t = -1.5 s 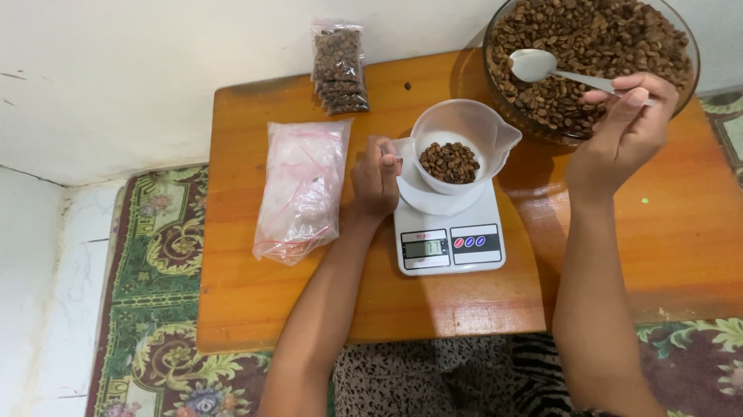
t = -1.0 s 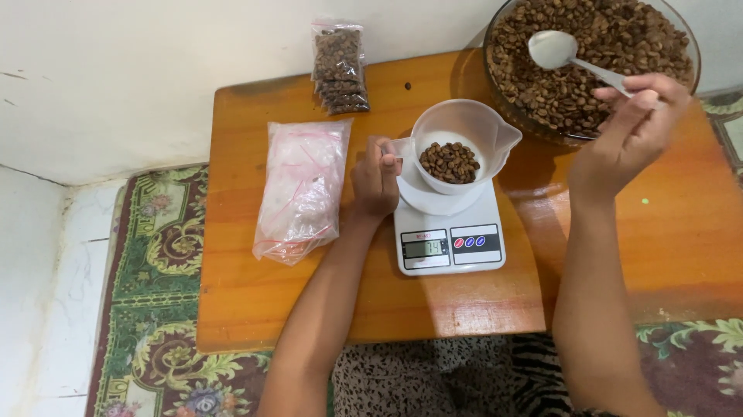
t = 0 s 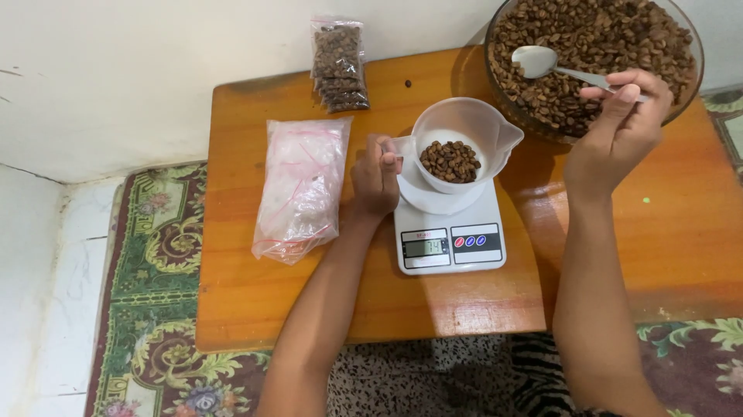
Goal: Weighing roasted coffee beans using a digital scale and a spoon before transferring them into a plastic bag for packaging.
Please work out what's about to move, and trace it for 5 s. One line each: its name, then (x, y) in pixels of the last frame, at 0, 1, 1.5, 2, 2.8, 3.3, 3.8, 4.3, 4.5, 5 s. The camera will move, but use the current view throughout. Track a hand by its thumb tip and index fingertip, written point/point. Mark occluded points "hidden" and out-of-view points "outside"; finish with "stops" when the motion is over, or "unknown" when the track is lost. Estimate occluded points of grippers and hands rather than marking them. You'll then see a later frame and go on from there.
metal spoon: (568, 72) (564, 74) (573, 72) (584, 65) (564, 72) (571, 77) (633, 46) (576, 67) (580, 64) (564, 75)
right hand: (631, 89)/(612, 78) (611, 86)/(593, 79) (643, 92)/(622, 82) (636, 91)/(615, 82) (628, 88)/(602, 84) (662, 96)/(637, 93) (657, 88)/(637, 74) (609, 86)/(590, 82) (630, 99)/(606, 86) (618, 94)/(601, 87)

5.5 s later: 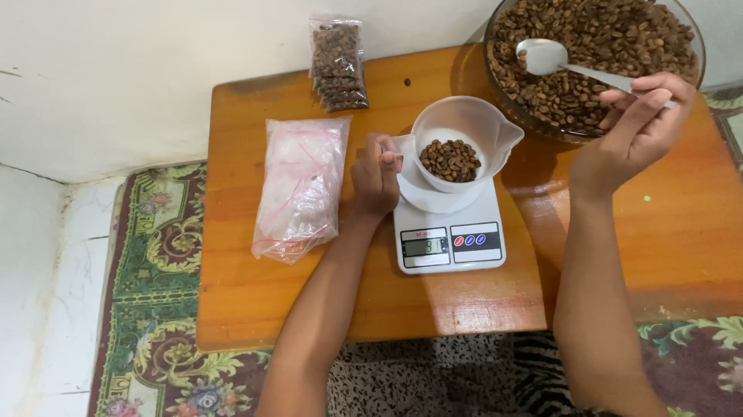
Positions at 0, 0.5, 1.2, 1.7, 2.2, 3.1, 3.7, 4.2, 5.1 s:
metal spoon: (580, 70) (585, 71) (576, 73) (592, 69) (589, 80) (588, 73) (580, 74) (568, 72) (528, 83)
left hand: (387, 152)/(395, 148) (387, 152)/(395, 147) (387, 151)/(396, 145) (388, 151)/(396, 146) (389, 152)/(397, 147) (390, 152)/(397, 145) (383, 152)/(386, 134) (366, 156)/(351, 141) (278, 246)/(267, 226)
right hand: (662, 96)/(639, 84) (673, 109)/(646, 93) (645, 89)/(621, 80) (677, 96)/(650, 85) (690, 112)/(672, 102) (680, 98)/(651, 90) (630, 86)/(611, 83) (586, 86)/(582, 86) (351, 244)/(353, 240)

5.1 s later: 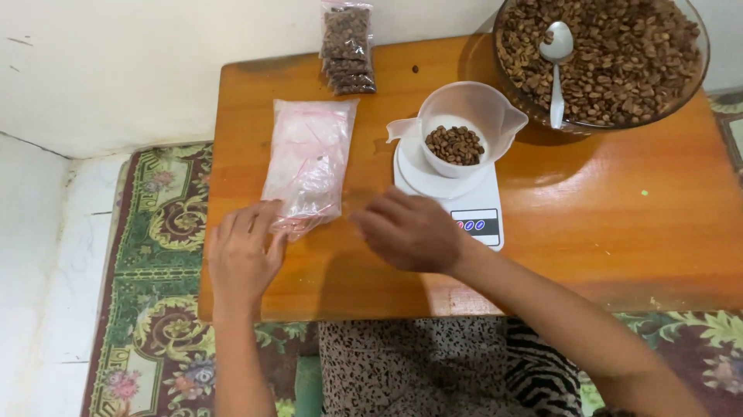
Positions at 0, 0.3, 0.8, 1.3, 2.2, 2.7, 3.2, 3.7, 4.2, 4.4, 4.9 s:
pack of empty zip bags: (309, 164) (311, 165) (310, 172) (309, 181) (308, 170) stops
small clear zip bag: hidden hidden (306, 208) (361, 155) (438, 68) (458, 91) (459, 75) (479, 89) (492, 115) (493, 105) (487, 117)
left hand: (287, 225)/(277, 205) (281, 206)/(278, 199) (280, 195)/(278, 190) (278, 241)/(273, 208) (418, 41)/(406, 11) (434, 55)/(439, 51) (440, 64)/(443, 52) (455, 80)/(454, 66) (481, 106)/(462, 102) (476, 96)/(469, 83) (481, 108)/(484, 99)
right hand: (361, 224)/(364, 221) (336, 203)/(320, 195) (322, 189)/(318, 193) (385, 140)/(383, 135) (475, 73)/(480, 40) (485, 102)/(468, 77) (471, 111)/(477, 62) (481, 67)/(508, 29) (484, 79)/(486, 85) (483, 77)/(488, 84) (499, 85)/(503, 86)

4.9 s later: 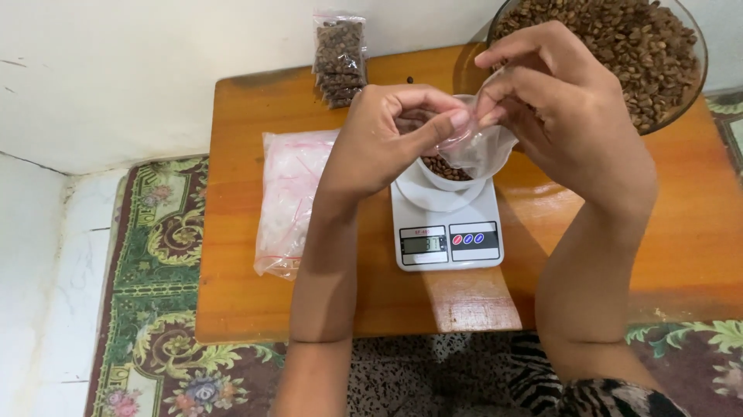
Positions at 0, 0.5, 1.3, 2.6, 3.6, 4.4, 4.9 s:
translucent plastic measuring cup: (459, 151) (459, 151) (459, 151) (459, 151) (459, 151) (431, 130) (438, 75)
small clear zip bag: (474, 134) (454, 108) (516, 62) (480, 138) (491, 94) (529, 76) (490, 133)
left hand: (467, 127)/(470, 117) (429, 101)/(421, 109) (443, 130)/(423, 55) (431, 116)/(423, 117) (453, 106)/(457, 48) (388, 114)/(390, 107) (385, 28)/(379, 22)
right hand: (485, 101)/(489, 103) (465, 137)/(484, 120) (537, 51)/(567, 55) (546, 124)/(542, 113) (548, 84)/(547, 75) (582, 65)/(587, 64) (529, 118)/(521, 109)

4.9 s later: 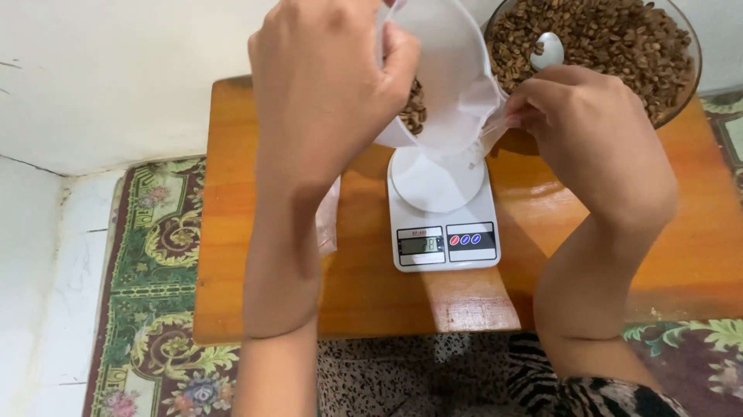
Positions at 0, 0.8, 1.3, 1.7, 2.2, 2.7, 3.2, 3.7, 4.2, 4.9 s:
translucent plastic measuring cup: (435, 75) (386, 42) (365, 28) (374, 35) (395, 42) (434, 53) (452, 62) (371, 93) (435, 146) (447, 153)
small clear zip bag: (488, 133) (478, 130) (476, 138) (474, 150) (467, 170) (484, 147) (503, 120) (526, 89) (537, 84) (496, 126)
left hand: (383, 30)/(377, 24) (522, 9)/(515, 19) (401, 61)/(395, 62) (387, 95)/(384, 95) (485, 84)/(472, 86) (677, 18)/(619, 52) outside/(633, 36) (314, 75)/(308, 42) (384, 137)/(394, 122) (517, 111)/(525, 87)
right hand: (525, 118)/(518, 110) (508, 134)/(501, 120) (504, 130)/(501, 119) (505, 132)/(497, 112) (509, 118)/(518, 117) (513, 113)/(506, 110) (515, 106)/(506, 92) (576, 53)/(576, 57) (579, 20)/(586, 40) (507, 62)/(521, 74)

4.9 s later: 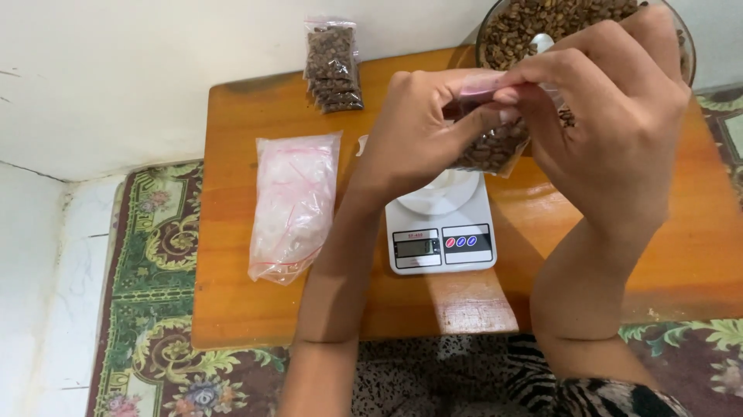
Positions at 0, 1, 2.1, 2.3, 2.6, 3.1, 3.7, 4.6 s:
small clear zip bag: (490, 130) (489, 113) (509, 122) (509, 127) (507, 128) (503, 132) (504, 129) (507, 145)
left hand: (511, 115)/(520, 89) (455, 84)/(453, 65) (453, 106)/(457, 106) (459, 109)/(464, 106) (469, 114)/(475, 108) (472, 112)/(478, 104) (475, 113)/(482, 103) (486, 119)/(496, 116)
right hand: (501, 63)/(515, 76) (510, 75)/(532, 62) (520, 67)/(532, 76) (519, 74)/(528, 77) (513, 83)/(526, 80) (509, 97)/(520, 84) (516, 89)/(533, 79) (514, 108)/(525, 99)

